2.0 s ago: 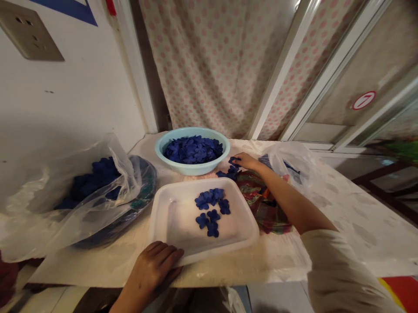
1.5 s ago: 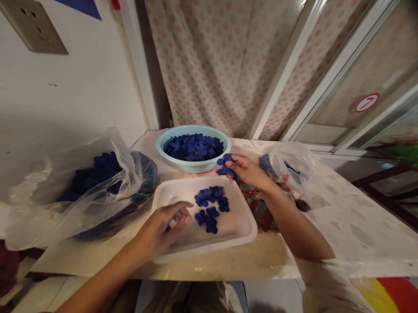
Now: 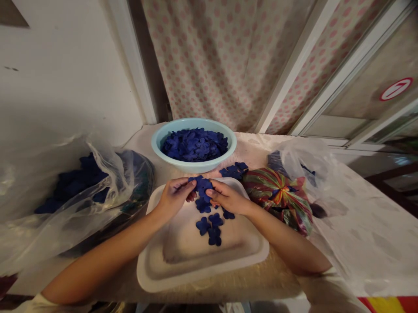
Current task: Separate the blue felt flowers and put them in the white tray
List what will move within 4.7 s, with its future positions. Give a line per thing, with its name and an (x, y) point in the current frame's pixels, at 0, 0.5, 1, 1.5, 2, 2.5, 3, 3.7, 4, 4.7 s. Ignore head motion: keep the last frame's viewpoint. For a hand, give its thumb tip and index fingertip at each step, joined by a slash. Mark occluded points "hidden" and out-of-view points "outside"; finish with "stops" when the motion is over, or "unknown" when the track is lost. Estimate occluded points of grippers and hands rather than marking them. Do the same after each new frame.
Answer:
stack of blue felt flowers: (202, 185) (207, 191) (211, 188) (212, 191) (207, 188) (204, 186) (200, 188) (194, 182) (197, 181) (198, 187)
left hand: (198, 180)/(196, 192) (207, 192)/(201, 205) (199, 185)/(200, 201) (190, 179)/(186, 192) (205, 190)/(201, 203) (196, 179)/(199, 182) (200, 185)/(199, 183) (193, 178)/(196, 177) (192, 178)/(196, 179) (197, 182)/(195, 177)
right hand: (207, 191)/(206, 194) (206, 190)/(203, 204) (211, 183)/(216, 196) (210, 186)/(217, 195) (207, 191)/(210, 200) (206, 192)/(207, 194) (202, 199)/(203, 182) (205, 196)/(207, 196) (208, 192)/(207, 189) (211, 193)/(202, 182)

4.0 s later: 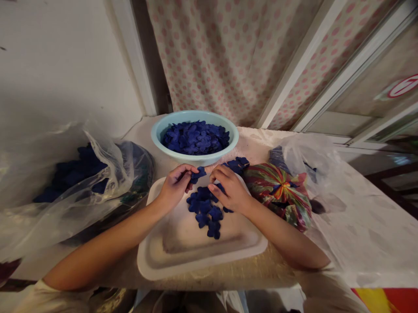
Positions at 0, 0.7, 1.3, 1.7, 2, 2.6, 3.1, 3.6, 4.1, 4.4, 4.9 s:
stack of blue felt flowers: (198, 174) (199, 180) (197, 177) (201, 183) (198, 179) (202, 183) (201, 183) (199, 183) (200, 184) (204, 185) (207, 185)
left hand: (193, 171)/(197, 173) (198, 175)/(196, 170) (196, 174)/(196, 173) (201, 181)/(201, 178) (196, 175)/(196, 174) (201, 179)/(201, 177) (201, 179)/(200, 176) (199, 177)/(197, 175) (202, 180)/(201, 175) (207, 187)/(207, 175) (208, 185)/(208, 188)
right hand: (209, 185)/(208, 182) (212, 187)/(203, 175) (203, 199)/(214, 193) (208, 188)/(208, 188) (206, 192)/(219, 195) (206, 193)/(212, 191) (207, 189)/(207, 189) (203, 197)/(204, 180) (207, 188)/(210, 176) (207, 182)/(212, 183) (212, 177)/(212, 182)

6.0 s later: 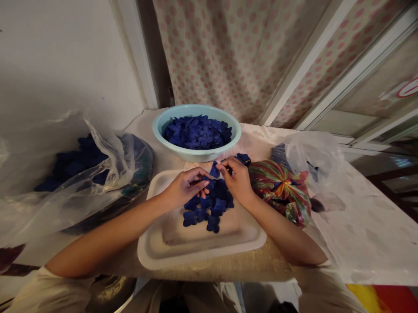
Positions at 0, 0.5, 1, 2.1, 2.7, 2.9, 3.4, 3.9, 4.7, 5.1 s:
stack of blue felt flowers: (208, 181) (206, 177) (205, 179) (204, 172) (206, 174) (206, 175) (206, 177) (205, 175) (205, 184) (205, 178)
left hand: (211, 182)/(209, 180) (211, 182)/(209, 178) (210, 180)/(207, 185) (205, 174)/(201, 181) (210, 179)/(205, 185) (209, 180)/(208, 184) (209, 179)/(203, 186) (209, 179)/(207, 182) (212, 189)/(208, 193) (208, 181)/(202, 188)
right hand: (217, 166)/(219, 173) (210, 176)/(216, 179) (216, 167)/(216, 174) (214, 169)/(225, 182) (212, 174)/(214, 182) (212, 173)/(216, 184) (217, 167)/(212, 166) (210, 174)/(217, 183) (204, 186)/(213, 187) (211, 175)/(216, 183)

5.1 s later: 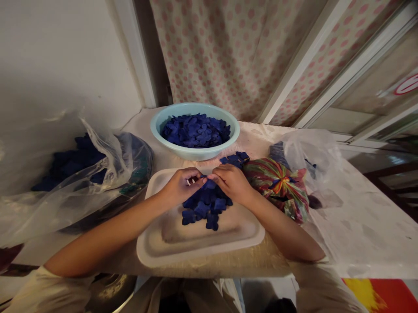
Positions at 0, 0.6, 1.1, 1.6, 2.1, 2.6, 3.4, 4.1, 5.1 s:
stack of blue felt flowers: hidden (240, 156) (238, 154) (205, 181) (197, 165) (200, 166) (204, 176) stops
left hand: (206, 179)/(200, 187) (200, 170)/(204, 177) (200, 169)/(206, 179) (206, 179)/(203, 192) (193, 164)/(192, 178) (197, 166)/(196, 180) (203, 175)/(199, 188) (206, 177)/(198, 190) (206, 180)/(201, 186)
right hand: (209, 173)/(215, 181) (243, 163)/(243, 162) (240, 156)/(238, 158) (203, 202)/(212, 197) (210, 178)/(216, 180) (220, 164)/(226, 182) (208, 185)/(209, 185) (213, 176)/(217, 182) (209, 180)/(213, 180)

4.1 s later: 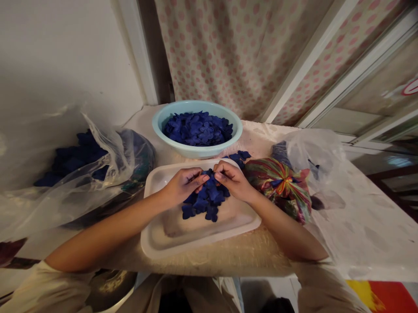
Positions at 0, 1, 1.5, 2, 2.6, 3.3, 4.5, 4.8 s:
left hand: (209, 176)/(200, 188) (208, 178)/(203, 185) (210, 179)/(199, 186) (210, 180)/(201, 189) (206, 175)/(201, 185) (209, 178)/(209, 183) (211, 185)/(208, 184) (208, 180)/(208, 178)
right hand: (216, 175)/(220, 180) (211, 179)/(215, 179) (212, 180)/(216, 182) (209, 182)/(215, 184) (223, 162)/(228, 168) (212, 172)/(216, 176) (215, 168)/(219, 175) (215, 166)/(216, 168)

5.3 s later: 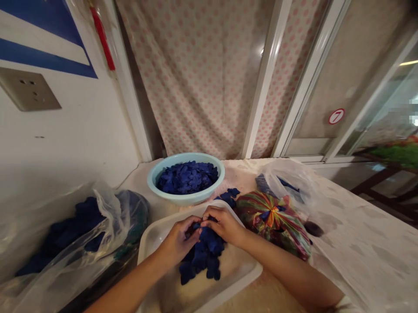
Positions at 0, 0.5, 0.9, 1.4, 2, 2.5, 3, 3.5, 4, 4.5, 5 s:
stack of blue felt flowers: (198, 226) (202, 224) (201, 223) (201, 224) (195, 218) (198, 220) (198, 223) (199, 221) (202, 225) (201, 225) (200, 217)
left hand: (203, 228)/(205, 227) (203, 227)/(204, 229) (199, 226)/(199, 218) (205, 230)/(201, 226) (195, 216)/(194, 216) (199, 222)/(197, 221) (199, 221)/(197, 230) (199, 223)/(196, 233) (207, 234)/(201, 238) (202, 226)/(196, 236) (199, 221)/(199, 224)
right hand: (200, 223)/(204, 225) (204, 214)/(206, 221) (203, 217)/(207, 222) (201, 223)/(210, 229) (208, 208)/(205, 203) (202, 221)/(202, 222) (210, 205)/(210, 204) (202, 215)/(204, 219) (200, 229)/(208, 229) (208, 205)/(217, 212) (204, 214)/(206, 218)

